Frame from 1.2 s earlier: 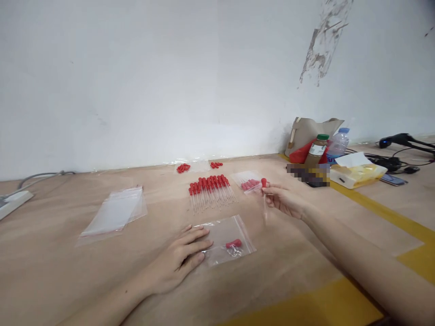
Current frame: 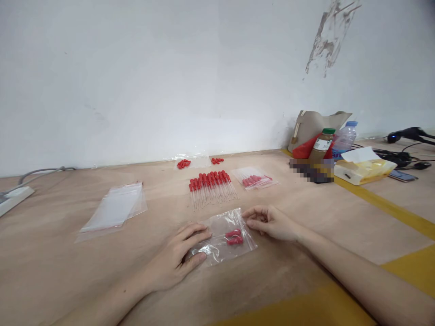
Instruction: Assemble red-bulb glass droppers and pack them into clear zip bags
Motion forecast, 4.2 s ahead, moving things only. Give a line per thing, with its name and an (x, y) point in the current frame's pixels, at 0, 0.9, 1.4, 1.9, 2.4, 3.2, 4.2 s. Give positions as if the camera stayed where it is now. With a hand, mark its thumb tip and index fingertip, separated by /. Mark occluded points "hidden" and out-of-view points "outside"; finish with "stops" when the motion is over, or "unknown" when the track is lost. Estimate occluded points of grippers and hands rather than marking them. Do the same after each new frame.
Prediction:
red-bulb glass dropper: hidden (230, 181) (253, 206) (238, 227) (218, 233) stops
red-bulb glass dropper: hidden hidden hidden hidden hidden (229, 183) (252, 207)
left hand: (203, 254)/(214, 235) (200, 253)/(211, 237) (200, 251)/(210, 236) (200, 250)/(208, 227) (200, 251)/(210, 231) stops
right hand: (246, 225)/(242, 220) (229, 181)/(228, 179) (251, 202)/(257, 187) (252, 227)/(249, 220) (244, 228)/(241, 224) (224, 177)/(225, 177) (260, 194)/(264, 193)

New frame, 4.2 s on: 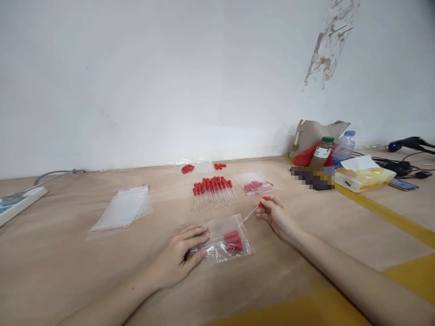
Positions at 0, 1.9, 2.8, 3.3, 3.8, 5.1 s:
red-bulb glass dropper: (254, 211) (216, 227) (216, 227) (216, 227) hidden hidden
red-bulb glass dropper: hidden (238, 185) (245, 215) (236, 222) (219, 232) hidden
right hand: (261, 199)/(265, 198) (235, 183)/(234, 179) (250, 208)/(254, 202) (242, 220)/(248, 217) (240, 218)/(239, 214) unknown

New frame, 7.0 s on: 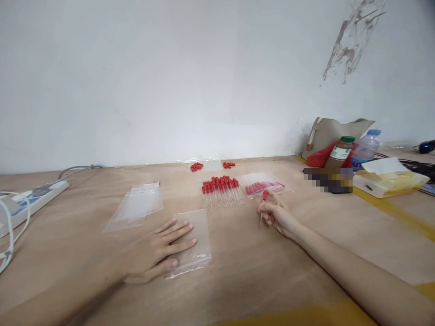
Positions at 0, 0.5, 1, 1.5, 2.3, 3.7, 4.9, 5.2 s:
clear zip bag: (188, 243) (208, 240) (214, 236) (215, 236) (215, 236) (220, 237) (228, 231) (227, 232)
red-bulb glass dropper: (263, 207) (263, 210) (256, 210) (256, 209) (247, 214) (224, 238) (229, 234) (229, 234)
left hand: (181, 262)/(197, 241) (218, 269)/(233, 238) (241, 248)/(234, 220) unknown
right hand: (260, 208)/(265, 189) (261, 198)/(263, 193) (259, 201)/(265, 196) (259, 200)/(265, 197) (253, 209)/(256, 206) (243, 235)/(244, 243) (245, 182)/(244, 181) (237, 181)/(237, 183)

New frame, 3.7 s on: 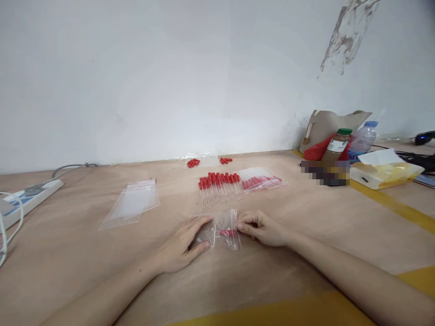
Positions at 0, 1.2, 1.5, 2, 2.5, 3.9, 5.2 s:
clear zip bag: (216, 232) (224, 226) stops
red-bulb glass dropper: hidden (242, 183) (240, 182) (260, 192) (243, 209) (225, 225) (225, 225)
red-bulb glass dropper: hidden hidden hidden hidden hidden (239, 181) (258, 201)
left hand: (206, 243)/(212, 218) (204, 237)/(207, 232) (203, 238)/(209, 230) (204, 239)/(212, 225) (206, 239)/(211, 221) (204, 238)/(211, 229) (204, 237)/(212, 227)
right hand: (238, 229)/(239, 237) (242, 177)/(241, 177) (233, 176)/(234, 179) (269, 174)/(273, 175) (255, 198)/(259, 199) (239, 174)/(241, 171) (262, 194)/(267, 193)

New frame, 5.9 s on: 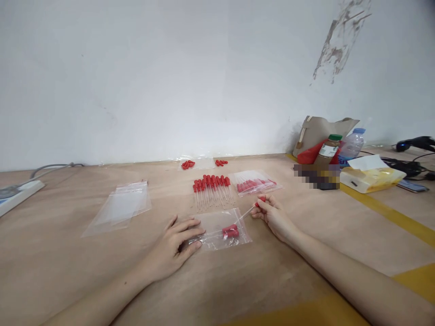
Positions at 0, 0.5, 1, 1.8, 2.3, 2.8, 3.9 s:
red-bulb glass dropper: (251, 209) (239, 216) (227, 225) (218, 226) (218, 226) (218, 226) hidden
red-bulb glass dropper: hidden hidden hidden hidden (235, 190) (232, 181) (255, 210)
right hand: (256, 199)/(260, 198) (248, 211)/(252, 209) (241, 220)/(239, 216) (242, 223)/(237, 222) (235, 188)/(234, 186) (232, 174)/(231, 173) (259, 203)/(262, 200)

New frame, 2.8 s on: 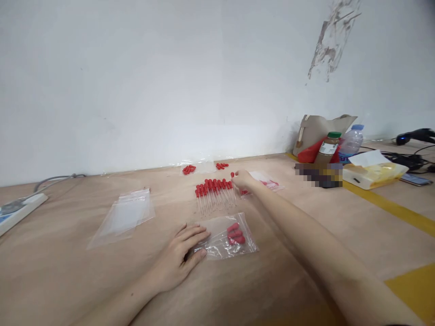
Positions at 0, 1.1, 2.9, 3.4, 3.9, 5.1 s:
red-bulb glass dropper: (235, 185) (260, 214) (223, 232) (223, 232) (223, 232) hidden
red-bulb glass dropper: hidden hidden hidden (266, 202) (243, 216) (226, 231)
right hand: (234, 177)/(233, 177) (263, 206)/(266, 202) unknown

